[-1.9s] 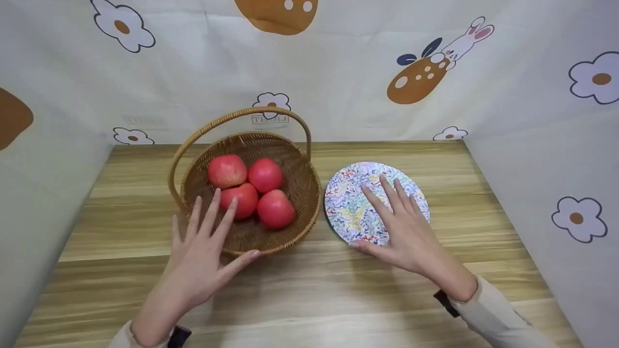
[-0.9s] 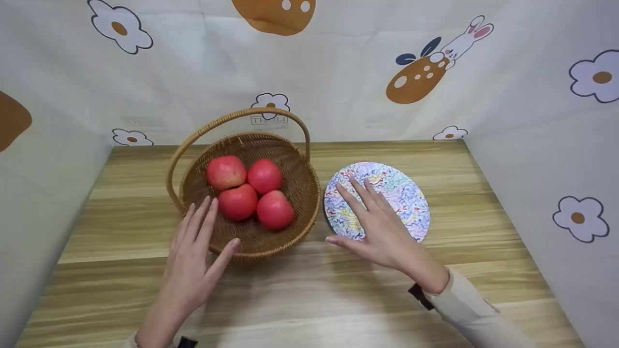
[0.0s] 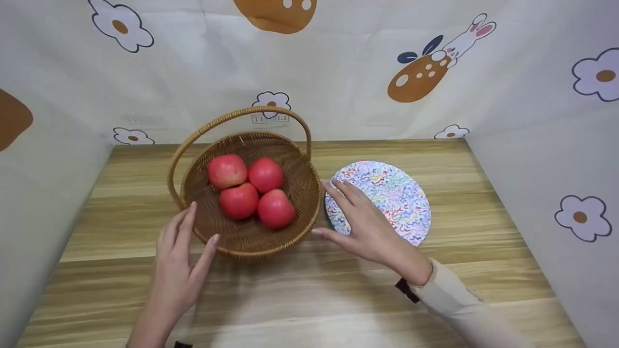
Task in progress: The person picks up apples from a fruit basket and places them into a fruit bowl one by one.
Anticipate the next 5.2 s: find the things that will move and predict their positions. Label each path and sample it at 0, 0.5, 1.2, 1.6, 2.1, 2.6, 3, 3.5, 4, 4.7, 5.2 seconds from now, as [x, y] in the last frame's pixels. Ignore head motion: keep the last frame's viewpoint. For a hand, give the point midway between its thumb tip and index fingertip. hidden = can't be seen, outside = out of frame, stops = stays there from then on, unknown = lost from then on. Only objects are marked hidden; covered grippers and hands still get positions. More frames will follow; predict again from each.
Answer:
left hand: [203, 222] [192, 222] [180, 215] [179, 204] [186, 198] stops
right hand: [314, 209] [310, 206] [303, 203] [299, 199] [297, 197] [290, 195] [283, 194] [278, 194] [269, 192] [265, 194] [268, 203]

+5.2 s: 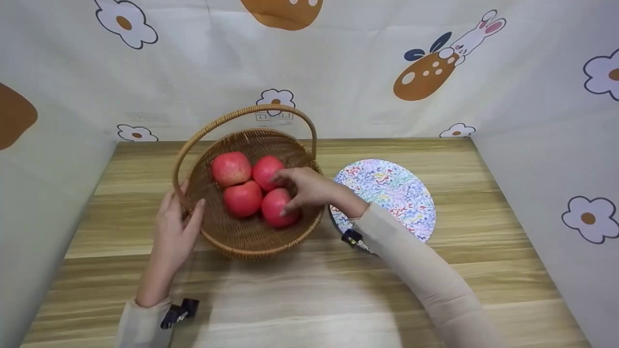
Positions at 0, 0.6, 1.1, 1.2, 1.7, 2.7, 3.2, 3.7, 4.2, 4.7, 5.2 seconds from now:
red apple: [280, 208] [280, 208] [282, 207] [282, 208] [283, 210] [279, 208] [277, 203] [277, 200] [279, 200] [282, 200] [290, 199]

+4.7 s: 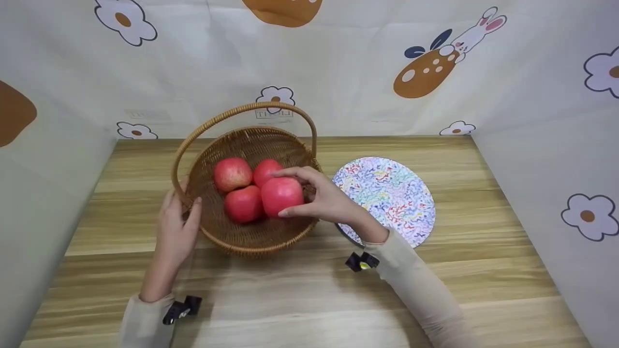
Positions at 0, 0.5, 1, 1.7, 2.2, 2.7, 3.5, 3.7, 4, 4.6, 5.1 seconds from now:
red apple: [282, 197] [289, 196] [300, 197] [311, 192] [320, 186] [330, 179] [342, 174] [345, 172] [348, 171] [353, 170] [356, 170]
right hand: [272, 197] [280, 197] [290, 197] [304, 191] [313, 186] [325, 178] [336, 171] [339, 169] [342, 167] [346, 167] [349, 166]

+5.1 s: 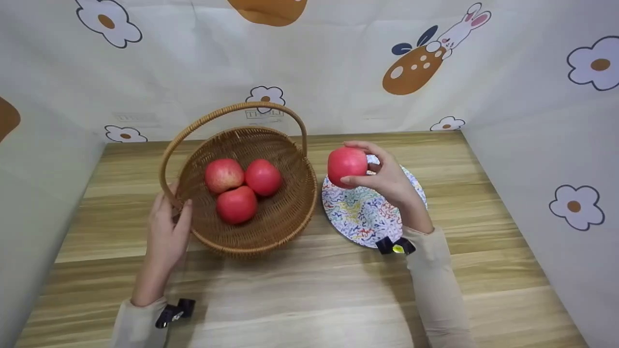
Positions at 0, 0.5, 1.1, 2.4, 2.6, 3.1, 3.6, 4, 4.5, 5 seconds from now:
red apple: [347, 167] [350, 167] [350, 165] [361, 162] [363, 162] [366, 163] [368, 164] [369, 166] [370, 172] [372, 177]
right hand: [340, 164] [343, 163] [345, 162] [353, 163] [355, 163] [359, 164] [361, 165] [362, 166] [364, 172] [366, 177]

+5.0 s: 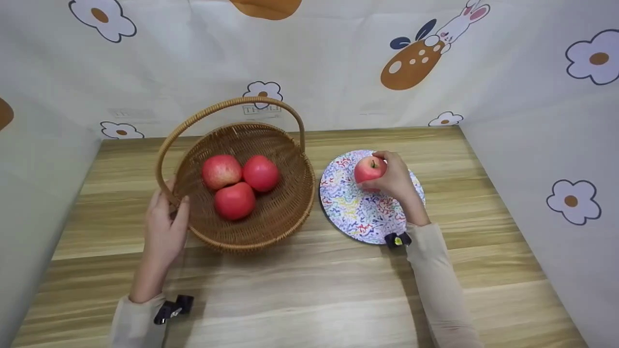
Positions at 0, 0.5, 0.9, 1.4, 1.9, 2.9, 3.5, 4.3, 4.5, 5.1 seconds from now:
right hand: [365, 173] [365, 172] [363, 172] [364, 168] [369, 161] [367, 154] [355, 156] [335, 155] [329, 156] [308, 158]

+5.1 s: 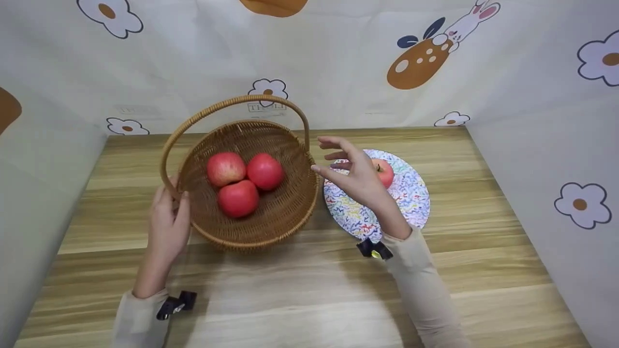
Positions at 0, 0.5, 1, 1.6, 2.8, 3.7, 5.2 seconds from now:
red apple: [265, 171] [265, 171] [265, 171] [265, 171] [265, 171] [265, 171] [269, 183]
right hand: [312, 157] [300, 157] [288, 159] [276, 159] [267, 161] [263, 163] [263, 174]

